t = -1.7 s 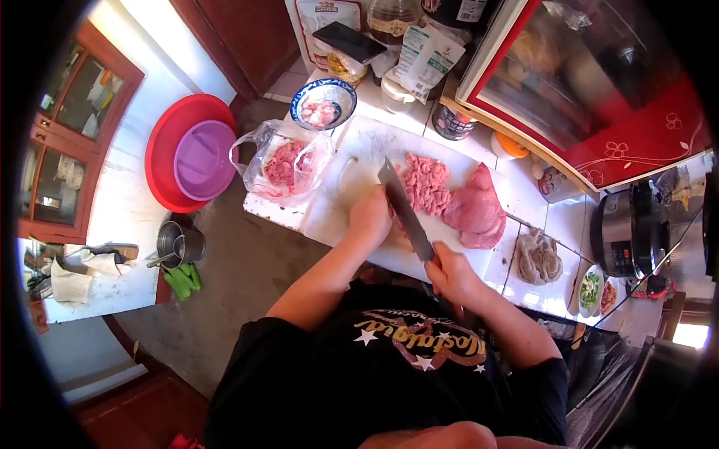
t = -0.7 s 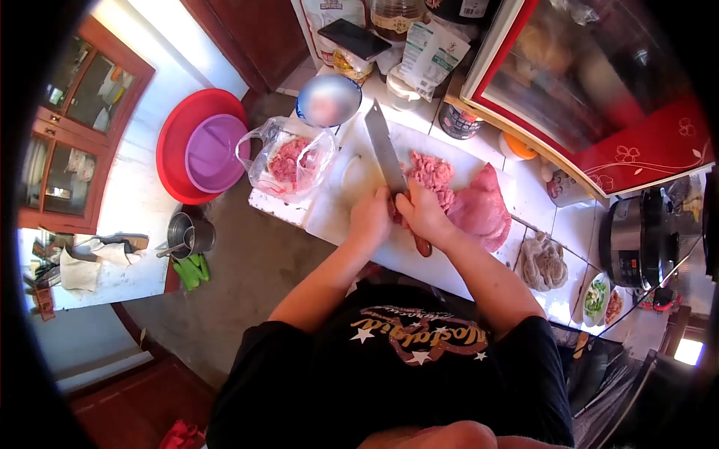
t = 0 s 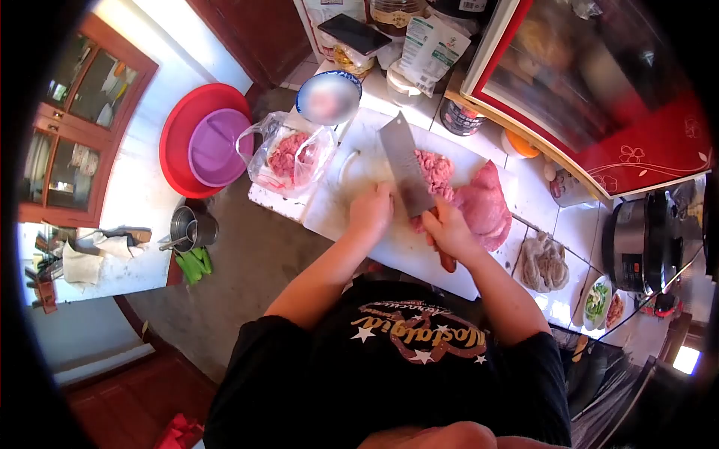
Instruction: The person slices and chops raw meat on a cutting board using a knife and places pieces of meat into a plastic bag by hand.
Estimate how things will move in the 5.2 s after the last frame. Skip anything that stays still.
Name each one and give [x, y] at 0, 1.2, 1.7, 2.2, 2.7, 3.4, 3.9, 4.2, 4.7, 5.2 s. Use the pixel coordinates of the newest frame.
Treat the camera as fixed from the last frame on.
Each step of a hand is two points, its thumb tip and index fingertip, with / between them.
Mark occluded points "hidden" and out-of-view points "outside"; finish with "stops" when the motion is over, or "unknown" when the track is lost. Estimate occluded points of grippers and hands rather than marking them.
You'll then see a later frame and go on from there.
steel cleaver with wooden handle: [408, 168] [396, 201] [398, 203] [399, 155] [473, 158] [474, 167] [495, 187] [489, 184] [481, 188] [475, 187]
handful of chopped raw meat: [434, 175] [434, 175] [434, 175] [434, 175] [430, 207] [406, 211] [406, 213] [409, 206] [398, 190] [396, 189]
left hand: [385, 199]/[384, 194] [388, 200]/[386, 193] [383, 200]/[381, 195] [386, 200]/[389, 199] [450, 169]/[447, 152] [432, 178]/[439, 164] [432, 201]/[438, 192] [444, 167]/[441, 164] [442, 223]/[440, 214] [411, 203]/[416, 195]
right hand: [424, 212]/[428, 212] [406, 250]/[412, 248] [414, 253]/[418, 250] [413, 194]/[413, 192] [485, 216]/[479, 211] [488, 232]/[483, 221] [501, 255]/[496, 237] [497, 253]/[493, 238] [489, 251]/[486, 236] [481, 251]/[479, 239]

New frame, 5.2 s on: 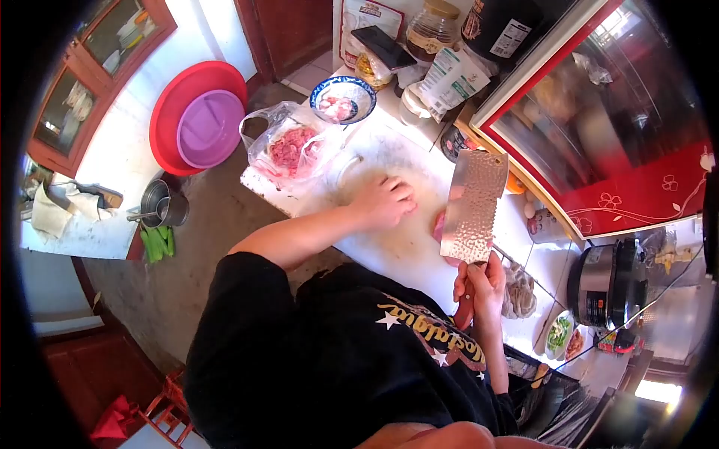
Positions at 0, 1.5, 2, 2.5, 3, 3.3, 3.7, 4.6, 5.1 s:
steel cleaver with wooden handle: [473, 209] [443, 206] [435, 203] [444, 210] [445, 215] [441, 218] [435, 238] [426, 233] [450, 236]
handful of chopped raw meat: [395, 200] [267, 95] [307, 146] [301, 146] hidden hidden hidden hidden hidden
broad slab of raw meat: [440, 226] [440, 226] [440, 226] [440, 226] [440, 226] [440, 226] [450, 220] [450, 168] [463, 162]
left hand: [404, 216]/[410, 209] [263, 77]/[276, 77] [319, 146]/[318, 137] [365, 174]/[372, 161] [311, 121]/[312, 115] [351, 118]/[354, 111] [473, 230]/[485, 230] [486, 169]/[488, 156] [491, 156]/[497, 147]
right hand: [471, 266]/[470, 256] [447, 259]/[447, 259] [438, 254]/[441, 256] [445, 260]/[446, 261] [438, 267]/[444, 268] [437, 271]/[444, 272] [437, 272]/[442, 272] [430, 276]/[432, 275] [457, 277]/[454, 271]

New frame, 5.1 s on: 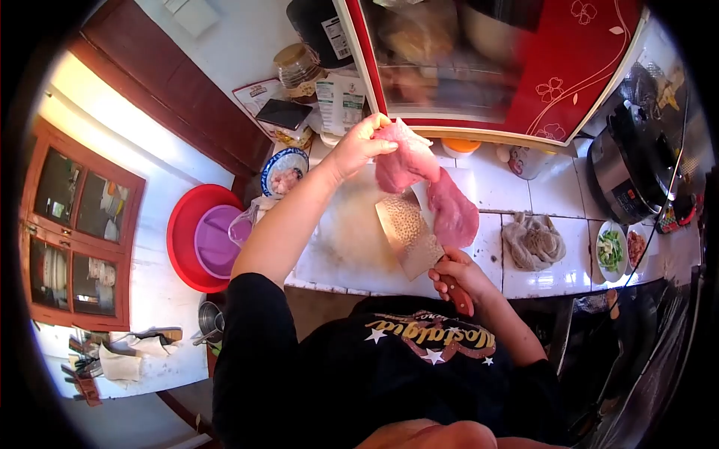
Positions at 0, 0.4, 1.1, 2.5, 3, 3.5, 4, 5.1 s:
steel cleaver with wooden handle: [410, 236] [433, 231] [400, 210] [384, 222] [368, 210] [347, 186] [350, 190] [379, 219]
broad slab of raw meat: [403, 158] [366, 233] [369, 239] stops
left hand: [392, 147]/[394, 134] [338, 232]/[349, 226] [374, 208]/[376, 195] [371, 214]/[370, 208] [368, 213]/[363, 206] stops
right hand: [437, 268]/[435, 263] [448, 273]/[447, 266] [421, 257]/[425, 250] [417, 263]/[421, 253] [399, 250]/[402, 240] [381, 222]/[384, 214] [385, 227]/[392, 221] [416, 260]/[417, 252]

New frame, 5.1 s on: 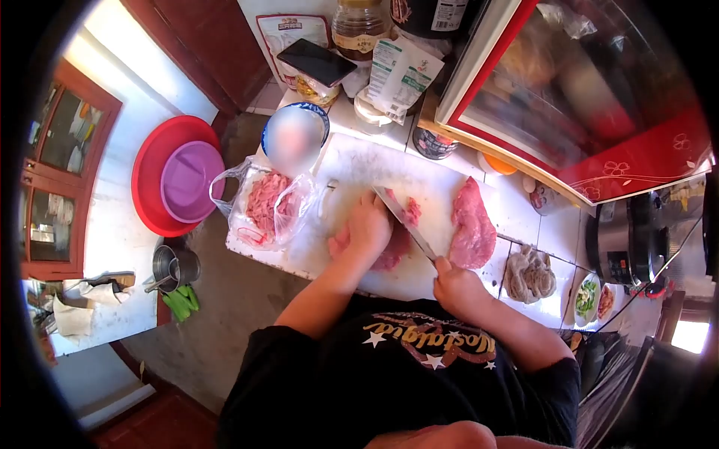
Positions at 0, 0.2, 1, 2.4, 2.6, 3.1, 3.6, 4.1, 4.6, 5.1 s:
steel cleaver with wooden handle: [407, 223] [380, 188] [365, 167] [362, 176] [401, 218] [379, 193] [350, 185] [377, 207] [406, 228] [409, 229]
left hand: [386, 210]/[384, 198] [384, 206]/[382, 197] [388, 209]/[386, 200] [385, 216]/[382, 205] [382, 217]/[380, 208] [381, 221]/[377, 209] [382, 219]/[379, 213] stops
right hand: [438, 279]/[440, 271] [412, 241]/[416, 233] [402, 222]/[406, 211] [400, 220]/[403, 211] [445, 268]/[447, 257] [418, 236]/[420, 225] [401, 227]/[401, 214] [422, 249]/[418, 236] [453, 274]/[451, 261] [457, 274]/[456, 261]

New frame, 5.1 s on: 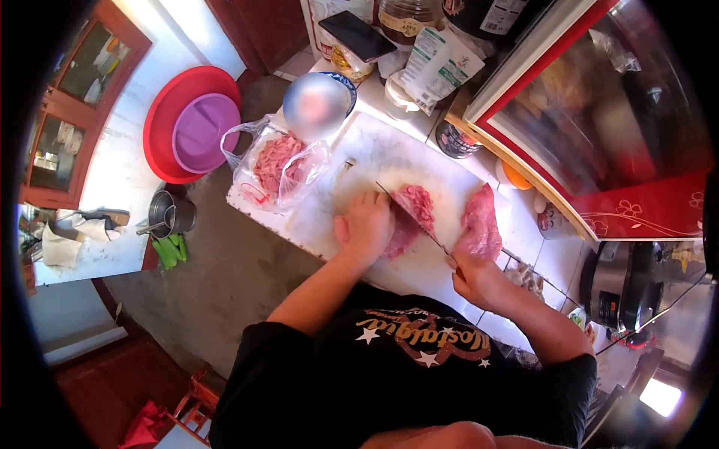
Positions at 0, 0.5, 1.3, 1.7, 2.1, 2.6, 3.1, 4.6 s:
steel cleaver with wooden handle: [415, 219] [393, 192] [416, 218] [398, 171] [417, 211] [405, 185] [368, 167] [425, 227]
right hand: [453, 275]/[454, 261] [440, 245]/[440, 233] [456, 267]/[456, 257] [426, 219]/[424, 208] [450, 261]/[451, 248] [439, 235]/[439, 226] [408, 213]/[409, 202] [462, 280]/[463, 267]

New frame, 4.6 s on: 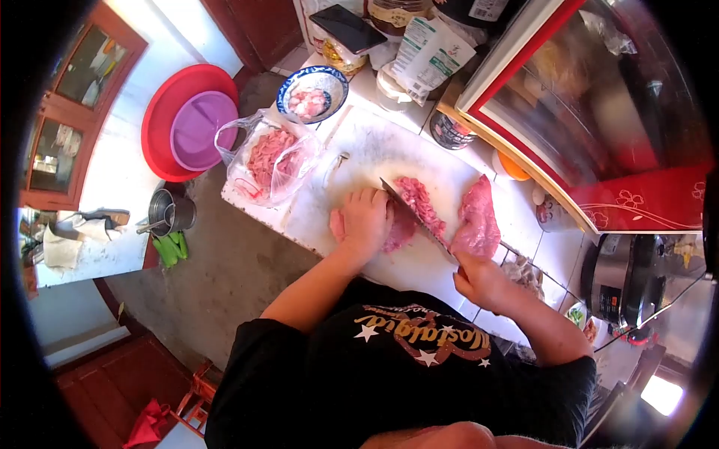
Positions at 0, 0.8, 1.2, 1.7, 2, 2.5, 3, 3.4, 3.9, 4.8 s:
steel cleaver with wooden handle: [418, 219] [386, 193] [415, 220] [393, 193] [389, 199] [410, 220] [412, 216] [369, 173] [357, 178] [407, 166]
broad slab of raw meat: [386, 226] [386, 229] [385, 227] [385, 227] [385, 229] [385, 228] [386, 229] [385, 230] [381, 233] [391, 241]
left hand: [385, 207]/[384, 197] [390, 212]/[387, 200] [389, 212]/[383, 200] [388, 214]/[384, 200] [388, 216]/[385, 202] [390, 215]/[384, 199] [387, 216]/[379, 206] [389, 219]/[385, 207] [389, 222]/[383, 209] [392, 234]/[385, 227]
right hand: [456, 273]/[457, 259] [429, 251]/[432, 239] [452, 274]/[455, 263] [437, 246]/[436, 233] [431, 256]/[433, 246] [448, 273]/[450, 258] [453, 268]/[454, 254] [404, 217]/[405, 209] [402, 226]/[401, 212] [425, 218]/[430, 213]

